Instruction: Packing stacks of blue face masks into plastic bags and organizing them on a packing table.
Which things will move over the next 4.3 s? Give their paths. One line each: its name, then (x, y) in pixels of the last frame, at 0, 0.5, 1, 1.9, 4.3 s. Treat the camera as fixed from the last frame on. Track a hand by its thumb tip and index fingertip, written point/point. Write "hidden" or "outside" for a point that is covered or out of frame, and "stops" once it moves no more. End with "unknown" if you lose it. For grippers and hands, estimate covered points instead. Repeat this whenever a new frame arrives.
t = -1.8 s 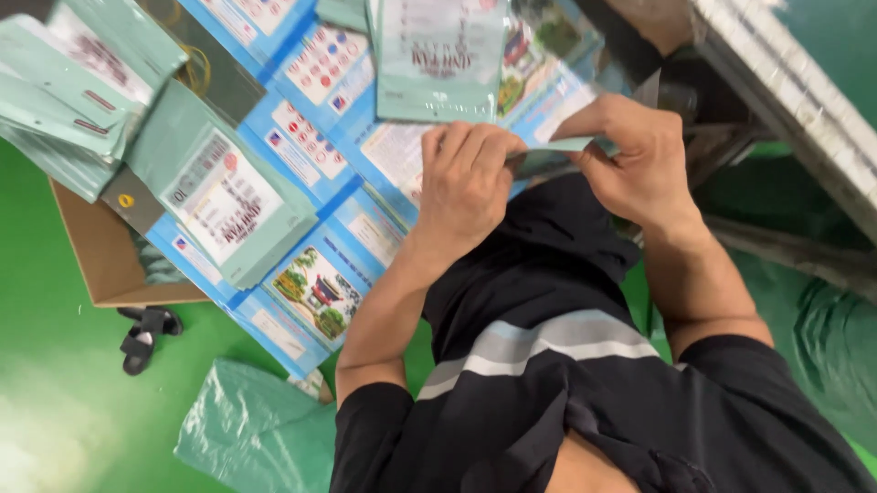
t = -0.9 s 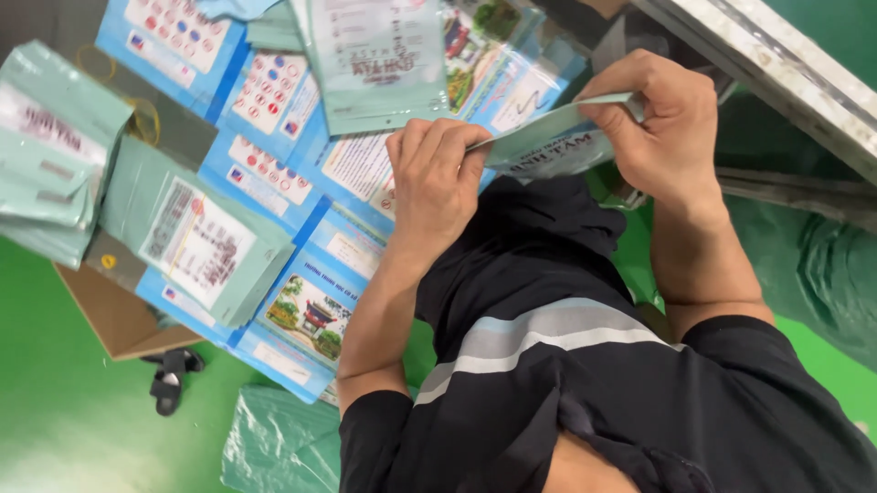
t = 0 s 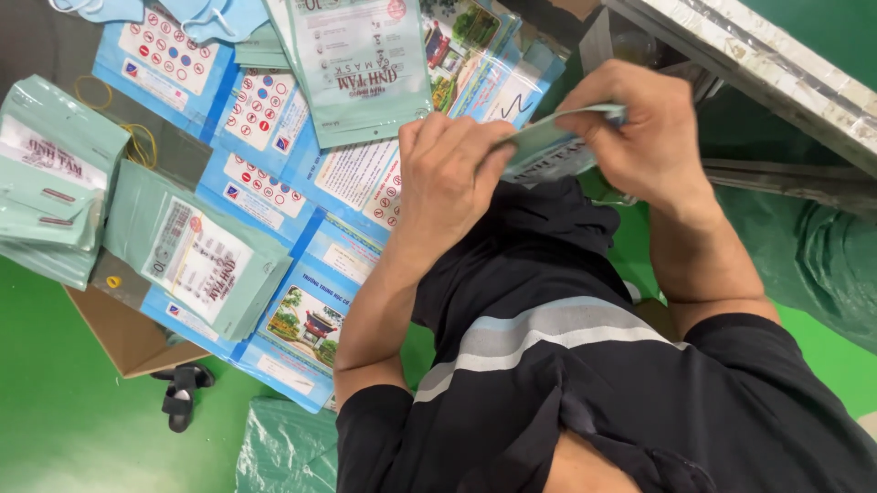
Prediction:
green printed plastic mask bag: (559, 142) (629, 55) hidden hidden hidden
left hand: (505, 151)/(506, 136) (446, 204)/(437, 171) unknown
right hand: (561, 115)/(573, 114) (688, 43)/(696, 39) outside outside unknown

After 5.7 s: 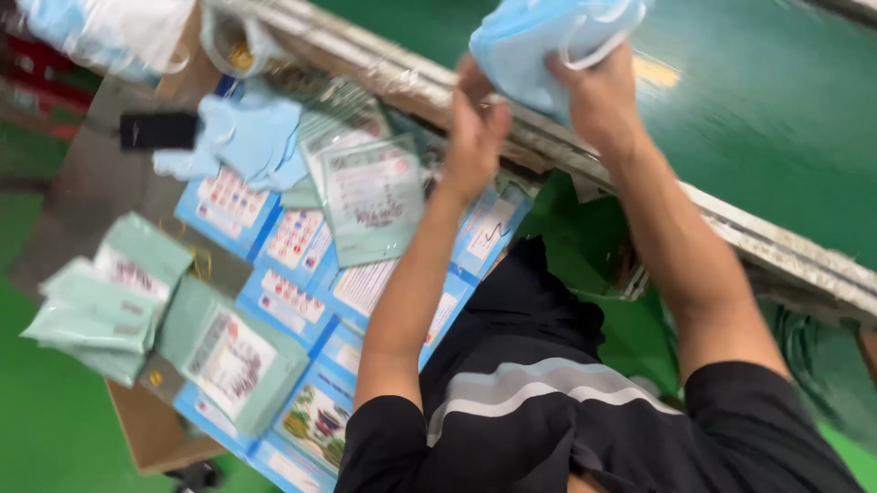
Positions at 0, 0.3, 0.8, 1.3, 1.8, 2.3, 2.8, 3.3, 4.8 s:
green printed plastic mask bag: (373, 199) (373, 199) (373, 199) (373, 199) (358, 227) (373, 200) (338, 224) (360, 231) (399, 278)
stack of blue face masks: (548, 44) (376, 205) (337, 273) (350, 293) (321, 282) (352, 255) (384, 268) (387, 263) hidden
left hand: (498, 104)/(466, 56) (350, 236)/(341, 211) (330, 312)/(308, 304) (368, 303)/(329, 287) (300, 309)/(309, 289) (329, 275)/(335, 251) (366, 268)/(364, 260) (373, 282)/(364, 267) (395, 294)/(377, 280)
right hand: (536, 71)/(545, 36) (434, 261)/(414, 213) (360, 300)/(348, 273) (366, 322)/(336, 258) (382, 228)/(374, 231) (372, 250)/(369, 238) (364, 255)/(360, 254) (385, 240)/(390, 192) (404, 265)/(401, 242)

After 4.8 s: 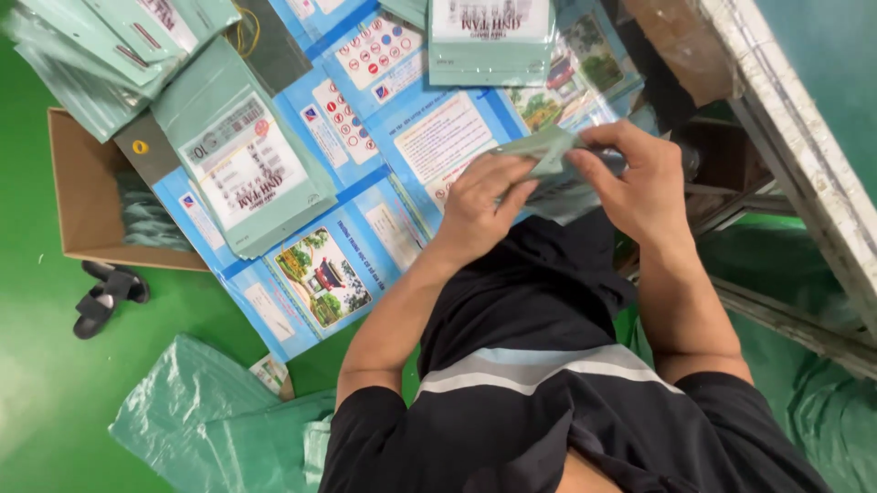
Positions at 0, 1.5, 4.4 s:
green printed plastic mask bag: (548, 171) (564, 189) hidden
left hand: (532, 186)/(524, 161) (540, 189)/(540, 178) (844, 73)/outside
right hand: (571, 160)/(590, 132) (568, 187)/(567, 176) outside

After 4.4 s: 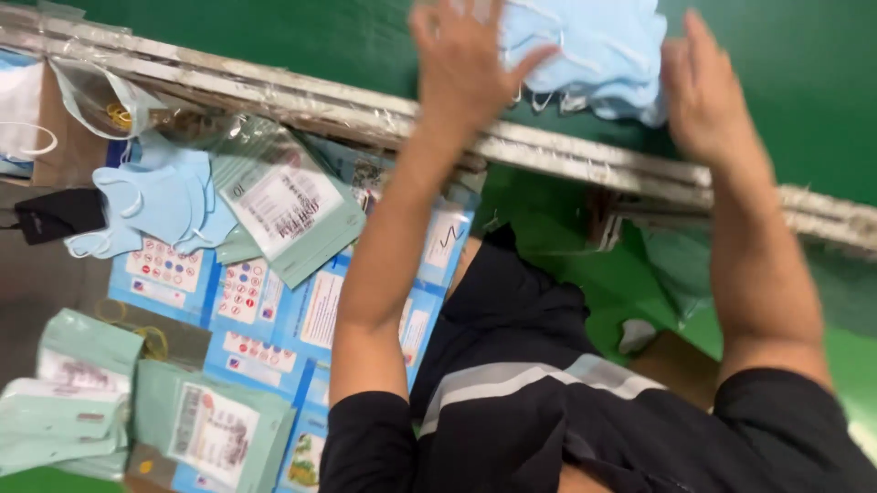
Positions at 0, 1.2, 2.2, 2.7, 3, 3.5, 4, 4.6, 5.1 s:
green printed plastic mask bag: (288, 203) (288, 203) (288, 203) (288, 203) (288, 203) (298, 237) (283, 246) (251, 290) (287, 214)
stack of blue face masks: (582, 48) (538, 36) (310, 265) (350, 297) (309, 291) (326, 268) (322, 265) (357, 276) (357, 247)
left hand: (554, 50)/outside (530, 75)/outside (294, 286)/(288, 275) (368, 315)/(300, 295) (312, 310)/(303, 309) (305, 291)/(305, 265) (300, 292)/(310, 263) (338, 276)/(332, 264) (350, 278)/(357, 257)
right hand: (672, 45)/(688, 8) (524, 97)/(526, 24) (354, 323)/(321, 294) (362, 305)/(334, 267) (338, 243)/(317, 226) (353, 228)/(350, 228) (343, 250)/(339, 238) (349, 265)/(339, 264) (343, 226)/(347, 208)

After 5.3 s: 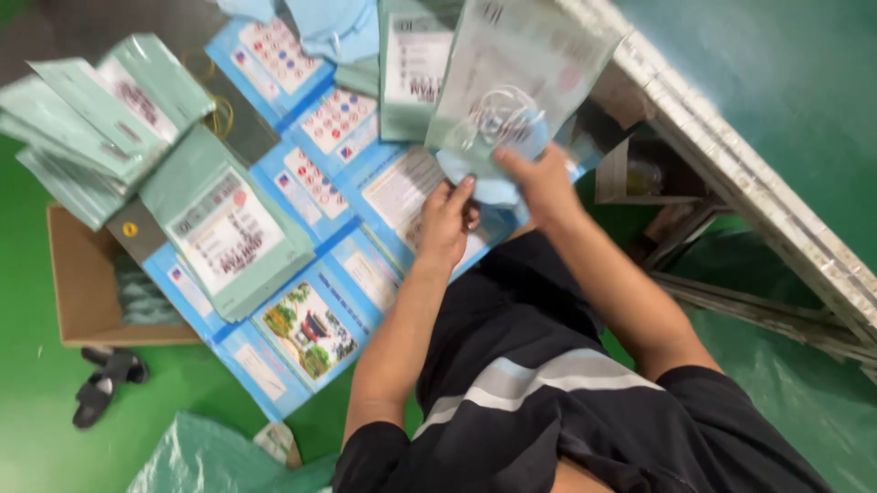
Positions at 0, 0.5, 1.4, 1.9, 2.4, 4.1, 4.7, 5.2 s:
green printed plastic mask bag: (518, 75) (491, 122) (530, 215) (538, 213) (584, 215) hidden hidden hidden
stack of blue face masks: (496, 148) (489, 127) hidden hidden hidden hidden hidden hidden
stack of blue face masks: hidden outside outside outside outside (757, 52) (767, 58) (775, 63)
left hand: (470, 180)/(471, 185) (452, 162)/(454, 144) (511, 214)/(507, 201) (515, 215)/(517, 202) (526, 211)/(541, 197) (749, 50)/outside unknown
right hand: (500, 154)/(501, 138) (471, 183)/(471, 166) (537, 205)/(538, 189) (545, 212)/(542, 196) (617, 215)/(609, 196) (812, 32)/(795, 55) unknown

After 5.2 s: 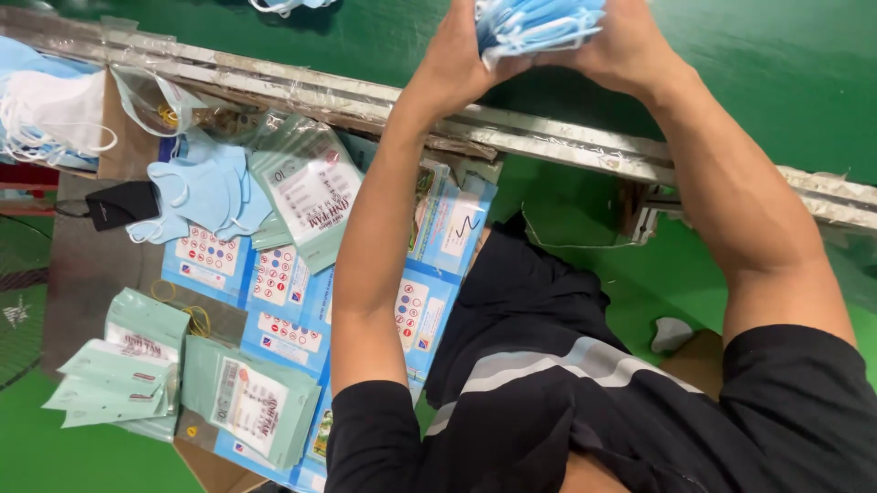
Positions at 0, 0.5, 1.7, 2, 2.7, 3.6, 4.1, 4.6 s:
stack of blue face masks: (539, 22) (514, 86) (311, 280) (331, 301) (344, 300) (307, 314) (321, 300) (327, 294)
left hand: (520, 56)/outside (498, 121)/(452, 46) (328, 307)/(292, 306) (392, 306)/(315, 295) (390, 305)/(341, 286) (339, 319)/(361, 270) (349, 291)/(362, 273) (342, 290)/(337, 281)
right hand: (539, 63)/(547, 24) (518, 79)/(508, 49) (359, 274)/(347, 251) (391, 308)/(337, 239) (394, 304)/(347, 250) (359, 320)/(330, 295) (360, 306)/(353, 274) (367, 292)/(356, 235)

